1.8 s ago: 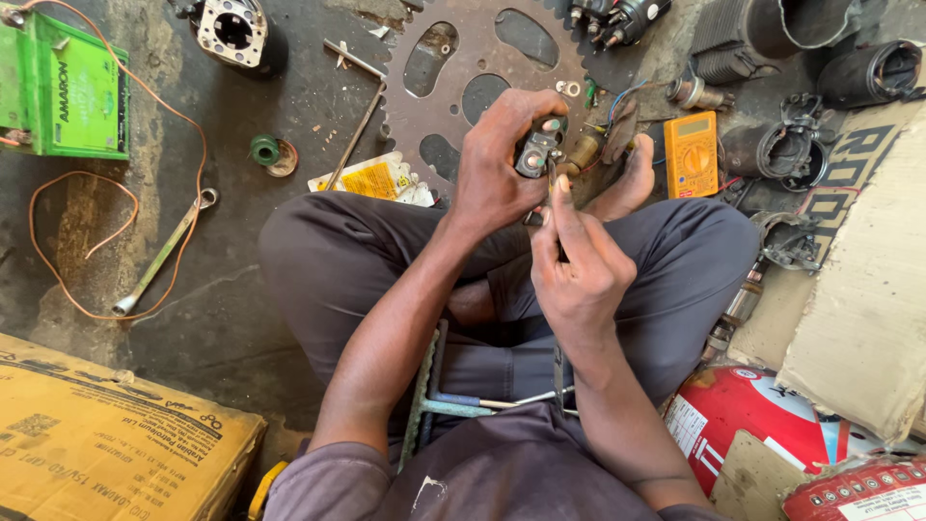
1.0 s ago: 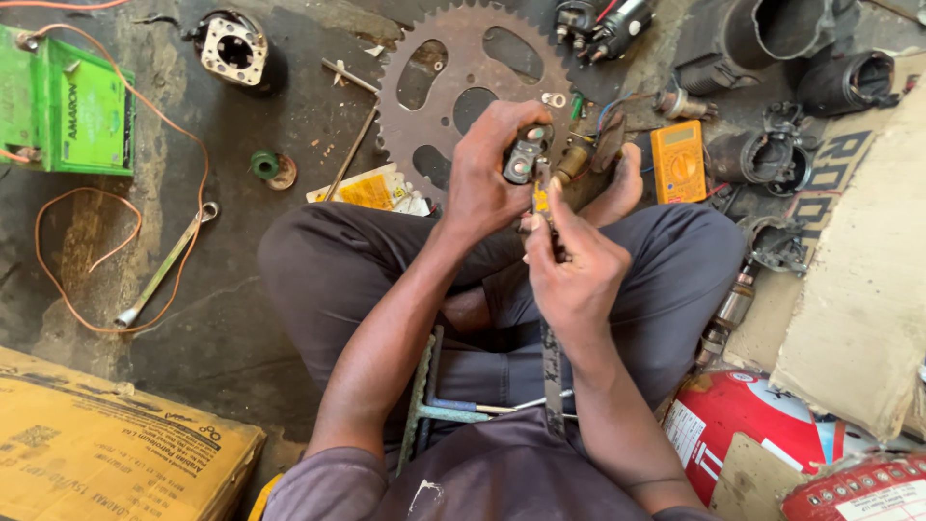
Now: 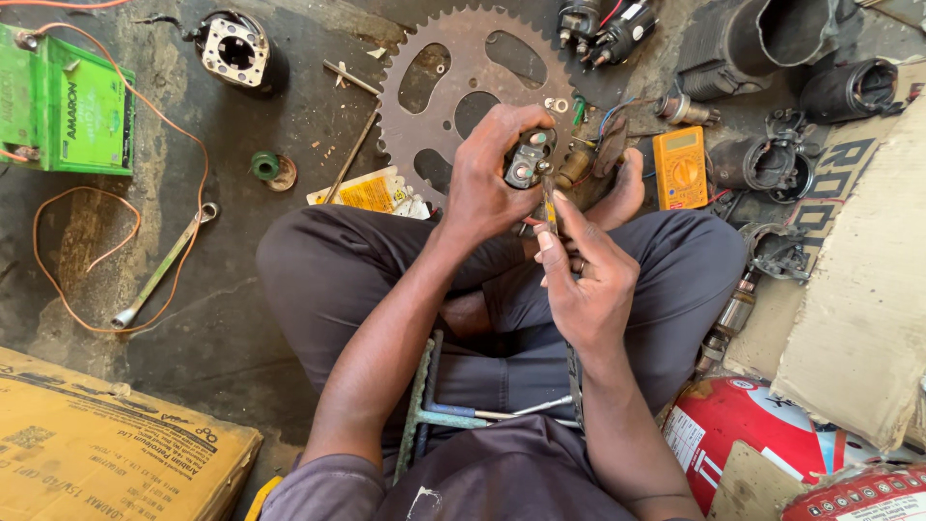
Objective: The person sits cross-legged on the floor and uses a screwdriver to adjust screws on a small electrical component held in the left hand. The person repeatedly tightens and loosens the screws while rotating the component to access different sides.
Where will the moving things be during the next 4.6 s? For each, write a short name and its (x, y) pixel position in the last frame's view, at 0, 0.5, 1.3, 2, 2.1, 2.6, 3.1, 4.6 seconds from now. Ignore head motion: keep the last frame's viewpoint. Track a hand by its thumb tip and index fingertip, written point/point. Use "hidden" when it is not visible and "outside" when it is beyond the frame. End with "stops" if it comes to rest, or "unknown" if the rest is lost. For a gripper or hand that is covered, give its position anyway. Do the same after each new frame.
yellow and black hacksaw blade: (564, 301) (559, 297) (585, 274) (573, 273) (575, 268) (561, 252) (664, 277) (597, 343)
left hand: (545, 168)/(543, 119) (542, 167)/(543, 118) (555, 189)/(549, 129) (544, 191)/(553, 135) (545, 190)/(550, 135) (538, 202)/(550, 144) stops
right hand: (545, 235)/(560, 192) (549, 225)/(563, 182) (576, 244)/(575, 201) (560, 241)/(548, 197) (562, 241)/(552, 193) (569, 249)/(546, 194) (681, 233)/(703, 202) (495, 305)/(510, 282)

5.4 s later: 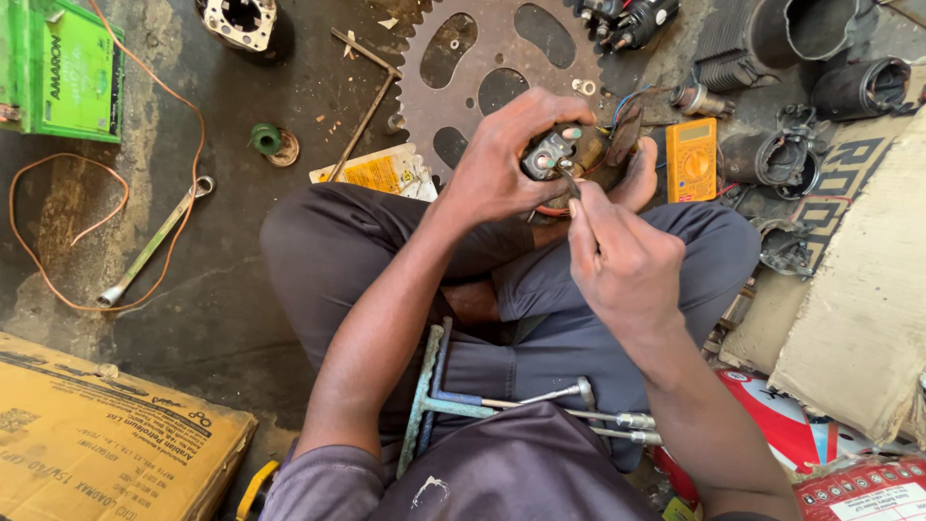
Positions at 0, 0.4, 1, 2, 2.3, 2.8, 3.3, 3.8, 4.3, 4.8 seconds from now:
yellow and black hacksaw blade: (600, 260) (591, 255) (611, 298) (652, 279) (666, 192) (720, 100) (720, 77) (709, 72) (695, 56) (703, 58)
left hand: (564, 179)/(582, 115) (574, 184)/(583, 120) (565, 177)/(584, 115) (563, 186)/(567, 110) (564, 191)/(572, 120) (553, 190)/(576, 118) stops
right hand: (575, 204)/(579, 182) (573, 207)/(575, 181) (571, 210)/(587, 179) (624, 242)/(634, 190) (656, 192)/(638, 178) (638, 155)/(607, 148) (643, 137)/(617, 134) (624, 136)/(596, 139) (630, 153)/(596, 141) (618, 144)/(592, 142)

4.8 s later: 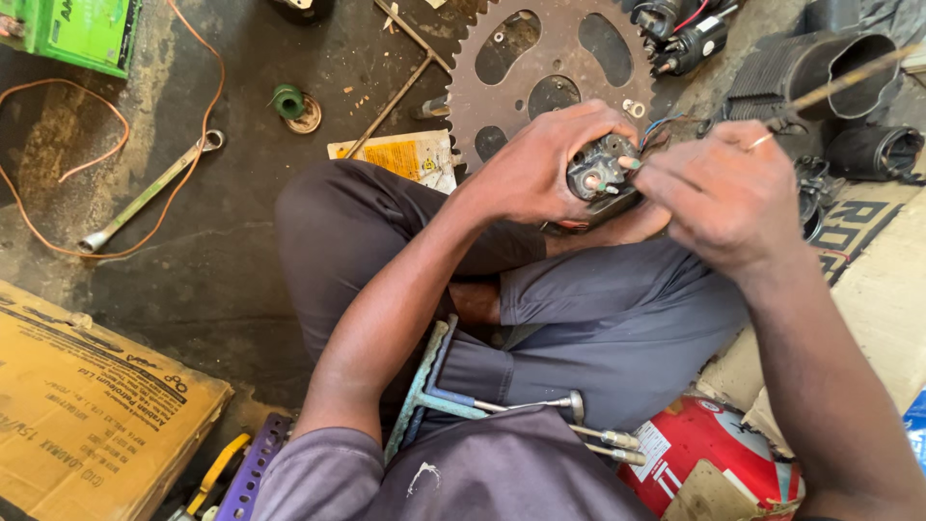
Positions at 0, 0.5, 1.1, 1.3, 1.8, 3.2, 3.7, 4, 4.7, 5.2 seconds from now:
yellow and black hacksaw blade: (781, 114) (703, 297) (622, 315) (625, 323) (614, 336) (616, 346) (631, 341) (615, 318) (643, 332) (640, 345)
left hand: (587, 215)/(627, 137) (609, 199)/(627, 131) (614, 182)/(621, 120) (604, 189)/(622, 122) (609, 188)/(620, 124) (612, 184)/(620, 124) (613, 194)/(619, 124) (608, 187)/(617, 120) (608, 179)/(619, 119) (608, 187)/(618, 124)
right hand: (672, 181)/(649, 174) (677, 257)/(678, 235) (622, 248)/(638, 214) (617, 245)/(623, 209) (605, 250)/(625, 209) (593, 246)/(615, 203) (612, 253)/(636, 215) (601, 234)/(624, 204) (613, 237)/(629, 204) (603, 250)/(620, 213)

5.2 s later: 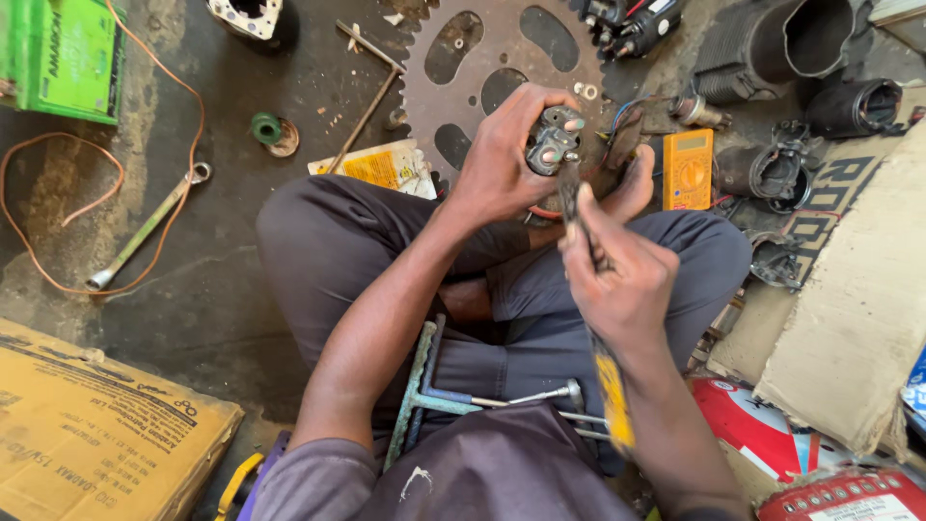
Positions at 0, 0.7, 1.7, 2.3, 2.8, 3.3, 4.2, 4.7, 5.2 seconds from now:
yellow and black hacksaw blade: (598, 308) (607, 311) (633, 336) (662, 307) (597, 402) (571, 403) stops
yellow-handled screwdriver: hidden hidden hidden hidden hidden hidden (753, 222) (689, 248) (626, 231)
left hand: (574, 167)/(569, 104) (554, 187)/(575, 119) (567, 175)/(572, 109) (568, 172)/(578, 109) (564, 178)/(574, 110) (572, 181)/(575, 113) (572, 180)/(572, 112) (585, 175)/(570, 113) (591, 168)/(572, 104)
right hand: (575, 228)/(584, 190) (579, 233)/(578, 189) (626, 248)/(640, 203) (706, 212)/(704, 194) (564, 336)/(573, 327) (616, 151)/(617, 142) (756, 177)/(753, 160) (621, 210)/(631, 203) (587, 196)/(608, 191)

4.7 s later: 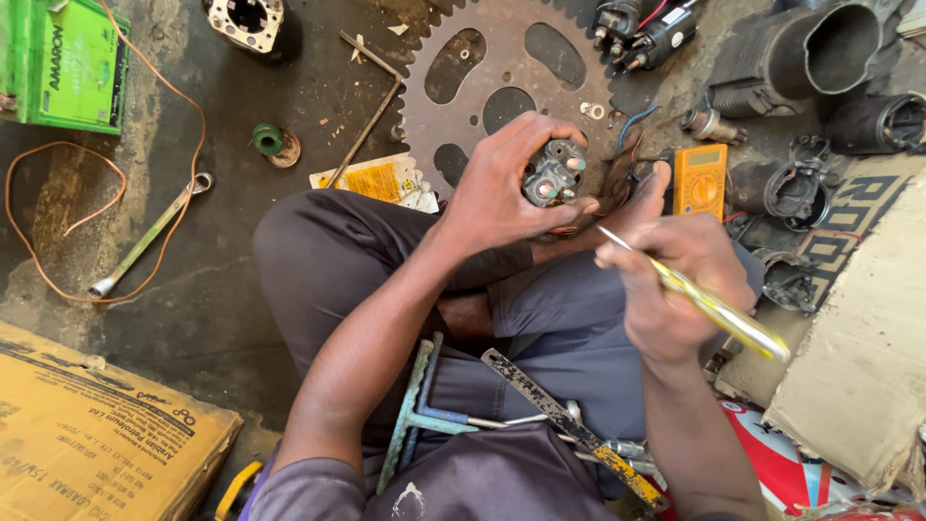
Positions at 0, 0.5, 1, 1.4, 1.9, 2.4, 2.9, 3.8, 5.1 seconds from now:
yellow-handled screwdriver: (694, 294) (630, 271) (612, 270) (596, 274) (621, 273) (626, 263) (611, 264) stops
right hand: (624, 251)/(635, 242) (590, 231)/(611, 228) (577, 228)/(601, 230) (568, 231)/(587, 237) (592, 235)/(609, 238) (589, 225)/(605, 228) (577, 228)/(595, 225) (585, 233)/(604, 237) (591, 234)/(603, 237)

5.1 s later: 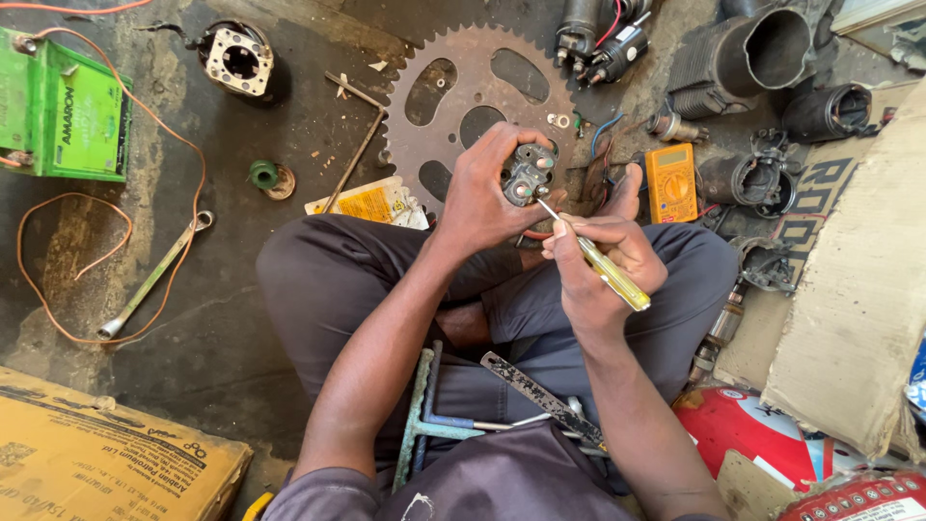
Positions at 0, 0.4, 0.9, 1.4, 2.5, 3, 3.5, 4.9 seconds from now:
yellow-handled screwdriver: (593, 256) (570, 269) (592, 253) (594, 251) (578, 270) (569, 267) (548, 262) (669, 258)
right hand: (567, 229)/(578, 231) (546, 233)/(563, 237) (564, 229)/(574, 232) (565, 218)/(575, 227) (551, 233)/(568, 235) (537, 231)/(554, 236) (525, 223)/(539, 229) (639, 228)/(661, 226)

